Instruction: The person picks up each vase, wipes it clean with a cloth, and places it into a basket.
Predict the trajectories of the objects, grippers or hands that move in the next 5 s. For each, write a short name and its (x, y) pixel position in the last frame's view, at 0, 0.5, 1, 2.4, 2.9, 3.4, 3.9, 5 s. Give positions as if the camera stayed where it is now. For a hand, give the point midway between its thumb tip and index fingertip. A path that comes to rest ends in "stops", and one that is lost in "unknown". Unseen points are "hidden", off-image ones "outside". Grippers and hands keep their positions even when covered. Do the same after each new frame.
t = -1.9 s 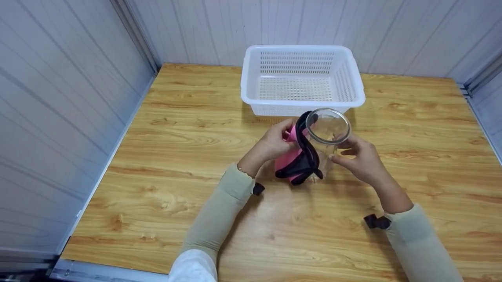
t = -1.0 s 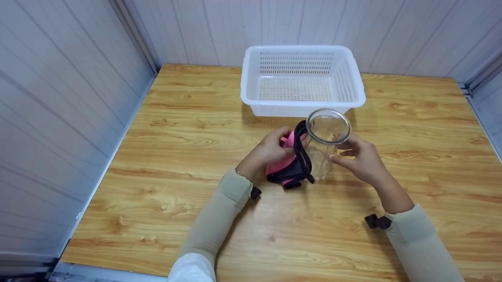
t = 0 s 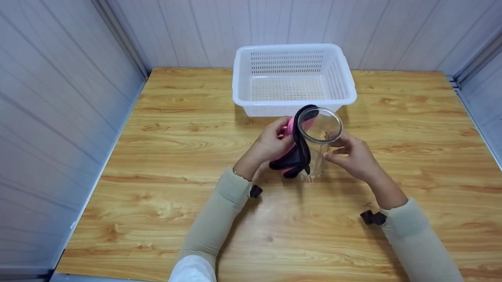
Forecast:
pink and black cloth: (293, 148) (292, 149) (291, 150) (285, 157) stops
left hand: (295, 128) (293, 129) (292, 131) (289, 141) (287, 143) (285, 145) (284, 146) (287, 142)

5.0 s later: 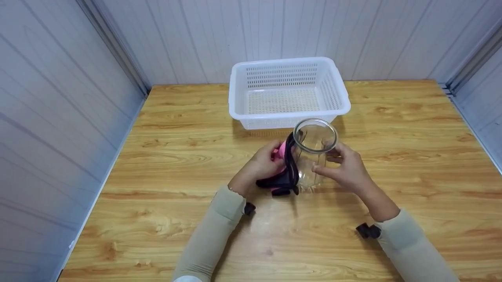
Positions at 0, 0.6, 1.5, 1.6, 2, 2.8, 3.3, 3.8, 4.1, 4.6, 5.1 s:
pink and black cloth: (282, 169) (289, 161) (283, 167) (282, 168) (281, 169) (291, 161) (292, 161) (288, 167) (285, 171) (284, 170) (288, 165)
left hand: (284, 153) (288, 143) (282, 152) (282, 153) (284, 153) (289, 140) (291, 144) (286, 154) (282, 158) (283, 158) (287, 149)

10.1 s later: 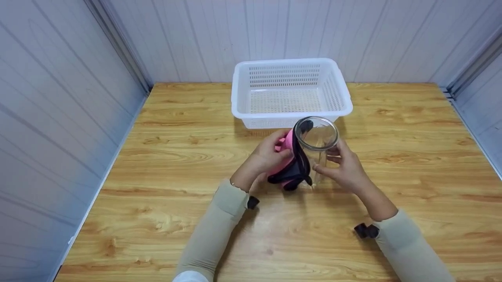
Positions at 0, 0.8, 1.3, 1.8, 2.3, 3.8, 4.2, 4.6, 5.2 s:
clear glass vase: (313, 154) (312, 154) (313, 153) (312, 153) (312, 153) (315, 157) (315, 157) (315, 156) (317, 141)
pink and black cloth: (291, 161) (285, 167) (286, 166) (293, 157) (289, 160) (270, 182) stops
left hand: (290, 141) (286, 151) (286, 148) (290, 137) (290, 140) (266, 173) (272, 127) (270, 116) (271, 115)
right hand: (317, 151) (317, 151) (317, 150) (316, 152) (317, 155) (311, 146) (311, 143) (310, 143) (312, 128)

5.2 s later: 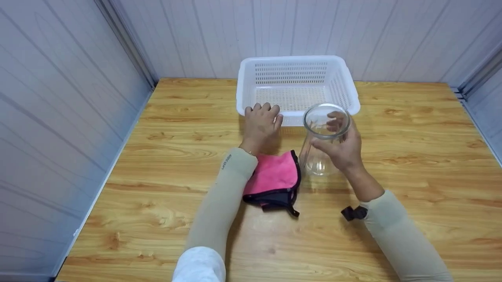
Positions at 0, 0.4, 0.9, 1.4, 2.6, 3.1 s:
clear glass vase: (322, 140) (326, 115) (321, 86) (312, 80) (313, 92) (309, 95)
right hand: (318, 127) (318, 100) (309, 77) (293, 76) (290, 91) (285, 95)

